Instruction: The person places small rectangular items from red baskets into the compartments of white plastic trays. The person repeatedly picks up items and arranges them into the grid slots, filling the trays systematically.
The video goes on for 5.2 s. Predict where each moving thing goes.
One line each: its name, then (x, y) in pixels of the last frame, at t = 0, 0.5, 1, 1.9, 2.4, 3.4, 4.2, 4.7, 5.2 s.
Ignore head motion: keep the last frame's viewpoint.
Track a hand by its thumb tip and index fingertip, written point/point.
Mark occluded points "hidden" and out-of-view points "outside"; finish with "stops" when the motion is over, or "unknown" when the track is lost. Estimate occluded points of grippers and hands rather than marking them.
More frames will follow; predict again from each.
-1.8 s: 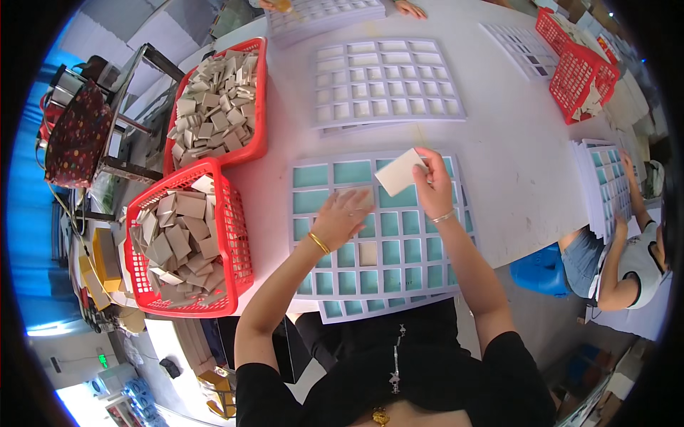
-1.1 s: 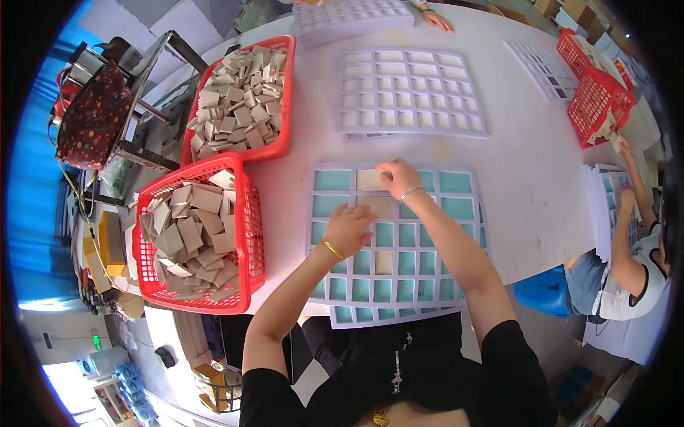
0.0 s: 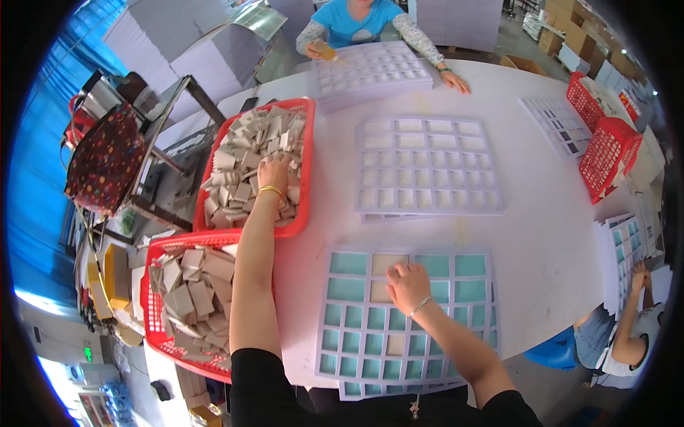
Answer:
small beige card: hidden hidden hidden hidden (398, 302) (378, 315) stops
bunch of small beige cards: hidden hidden hidden (316, 218) (378, 305) (347, 316) (337, 336) hidden hidden
small beige card: hidden hidden hidden hidden hidden hidden (378, 325) (386, 331) (393, 338)
left hand: (281, 170)/(287, 159) (293, 166)/(288, 156) (269, 165)/(259, 168) (316, 197)/(317, 193) (374, 294)/(383, 284) (350, 309)/(349, 299) (350, 330)/(352, 324) (312, 343)/(310, 337) (313, 341)/(311, 335)
right hand: (391, 287)/(390, 272) (392, 289)/(391, 274) (397, 283)/(397, 271) (389, 274)/(394, 260) (397, 301)/(403, 287) (381, 311)/(382, 303) (378, 334)/(377, 321) (378, 344)/(379, 342) (482, 324)/(496, 310)

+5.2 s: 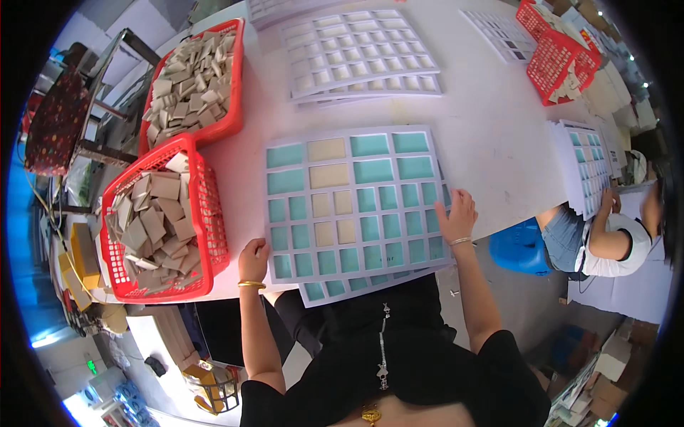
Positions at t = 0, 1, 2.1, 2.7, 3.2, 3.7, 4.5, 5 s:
white grid tray with teal compartments: (358, 203) (503, 168) (592, 163) stops
large beige card: hidden hidden hidden hidden hidden (185, 218) (328, 204) (350, 184)
large beige card: hidden hidden hidden hidden hidden hidden (355, 198) (411, 176)
left hand: (266, 246)/(263, 241) (441, 215)/(443, 186) (296, 243)/(288, 235) (299, 230)/(289, 220) (208, 217)/(206, 210) (190, 225)/(180, 222) (331, 211)/(327, 195) (358, 198)/(360, 176)
right hand: (437, 205)/(450, 190) (570, 169)/(584, 168) (362, 211)/(359, 207) (359, 219)/(357, 219) (352, 227)/(350, 220) (352, 228)/(349, 219) (366, 200)/(369, 190) (421, 176)/(426, 172)

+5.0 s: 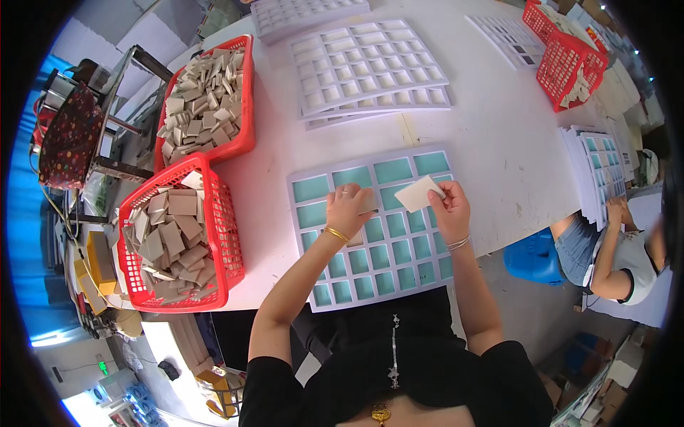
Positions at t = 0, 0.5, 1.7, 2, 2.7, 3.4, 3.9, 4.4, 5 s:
large beige card: (419, 193) (386, 161) (352, 181) stops
small beige card: hidden hidden hidden hidden hidden (348, 218) (362, 223) (375, 230) (374, 232)
small beige card: hidden hidden hidden hidden (250, 109) (338, 224) (340, 236) (322, 249) (351, 254)
left hand: (369, 213)/(371, 192) (377, 234)/(384, 207) (309, 162)/(312, 156) (218, 124)/(214, 110) (246, 113)/(242, 116) (342, 218)/(331, 210) (349, 232)/(340, 225) (333, 241)/(330, 240) (348, 244)/(348, 239)
right hand: (430, 193)/(435, 188) (401, 166)/(405, 149) (366, 191)/(358, 183) (364, 197)/(355, 186) (357, 193)/(353, 180) (354, 221)/(357, 218) (369, 227)/(373, 219) (381, 227)/(376, 221) (376, 248)/(376, 237)

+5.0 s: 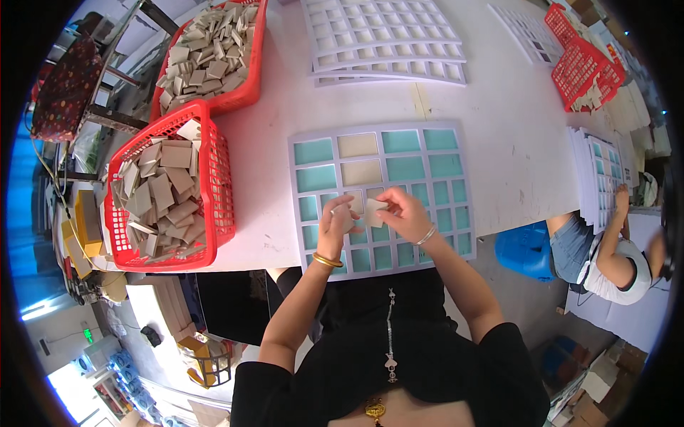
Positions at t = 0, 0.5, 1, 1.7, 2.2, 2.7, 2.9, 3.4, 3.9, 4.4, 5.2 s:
white grid tray with teal compartments: (381, 197) (381, 197) (381, 197) (381, 197) (381, 197) (470, 183) (516, 179) (612, 179) stops
stack of white grid trays: (384, 37) (384, 37) (384, 37) (384, 37) (384, 37) (384, 37) (384, 37) (382, 35) (382, 51) (377, 85) (375, 85)
small beige card: (375, 212) (379, 229) (377, 230) (377, 230) (379, 228) (379, 228) (379, 228) hidden hidden hidden hidden
small beige card: (351, 218) (343, 227) (355, 232) (357, 231) (357, 231) (357, 231) (357, 231) hidden hidden hidden hidden
left hand: (349, 207)/(349, 203) (340, 227)/(336, 222) (349, 246)/(355, 238) (354, 245)/(357, 241) (303, 224)/(287, 206) (397, 218)/(393, 194) (418, 184)/(418, 158) (320, 111)/(301, 93) (307, 123)/(294, 112) (299, 174)/(285, 162) (300, 176)/(286, 164)
right hand: (377, 215)/(378, 203) (384, 229)/(385, 221) (381, 228)/(382, 227) (383, 231)/(381, 228) (432, 211)/(451, 189) (544, 183)/(559, 184) (570, 161)/(592, 162) (467, 99)/(479, 95) (466, 116)/(470, 113) (466, 158)/(470, 151) (466, 159)/(469, 153)

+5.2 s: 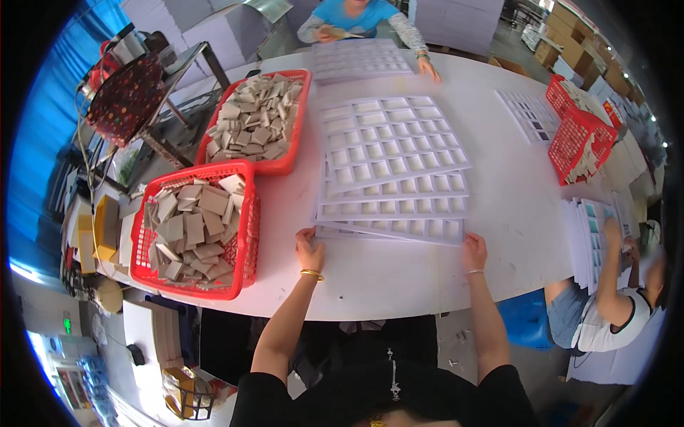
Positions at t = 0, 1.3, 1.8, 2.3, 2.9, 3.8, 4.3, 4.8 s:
stack of white grid trays: (392, 173) (382, 245) (376, 251) stops
large beige card: hidden hidden hidden hidden (229, 194) (367, 246) (351, 195) (360, 200)
large beige card: hidden hidden hidden hidden hidden (380, 252) (428, 227) (402, 218)
left hand: (319, 245)/(309, 233) (316, 300)/(309, 286) (233, 202)/(237, 185) (238, 214)/(238, 206) (219, 209)/(216, 190) (349, 253)/(360, 231) (336, 199)/(334, 190) (341, 204)/(355, 198)
right hand: (466, 241)/(469, 235) (477, 270)/(479, 261) (498, 268)/(512, 252) (475, 254)/(486, 233) (358, 265)/(357, 235) (400, 238)/(393, 239) (449, 225)/(444, 226) (422, 223)/(419, 221)

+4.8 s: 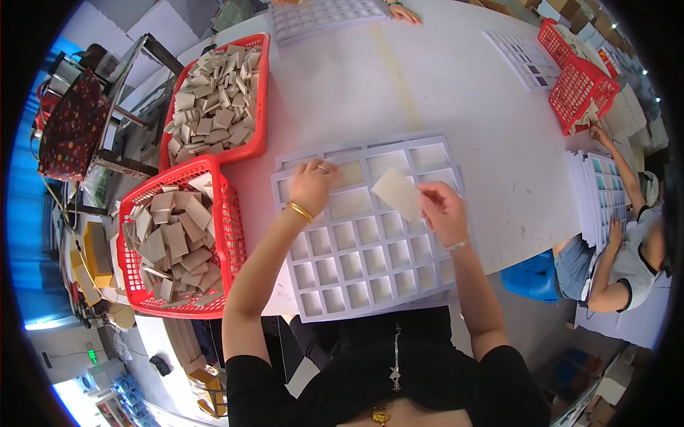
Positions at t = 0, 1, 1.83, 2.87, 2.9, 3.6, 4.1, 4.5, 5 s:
large beige card: (399, 193) (352, 202) (348, 209) hidden hidden (350, 200) stops
bunch of small beige cards: hidden hidden hidden (316, 221) (318, 225) (308, 261) (312, 261) (333, 261) (339, 262)
small beige card: hidden hidden hidden (336, 198) (339, 201) (350, 230) (347, 233) stops
left hand: (325, 179)/(340, 170) (340, 210)/(343, 183) (254, 82)/(239, 66) (330, 201)/(335, 185) (332, 204)/(335, 189) (308, 260)/(298, 247) (316, 261)/(304, 249) (331, 253)/(320, 240) (338, 256)/(324, 240)
right hand: (422, 196)/(418, 192) (354, 207)/(350, 206) (352, 230)/(348, 214) (346, 204)/(342, 183) (349, 207)/(346, 186) (359, 227)/(357, 219) (348, 225)/(341, 216) (376, 215)/(372, 206) (374, 222)/(375, 220)

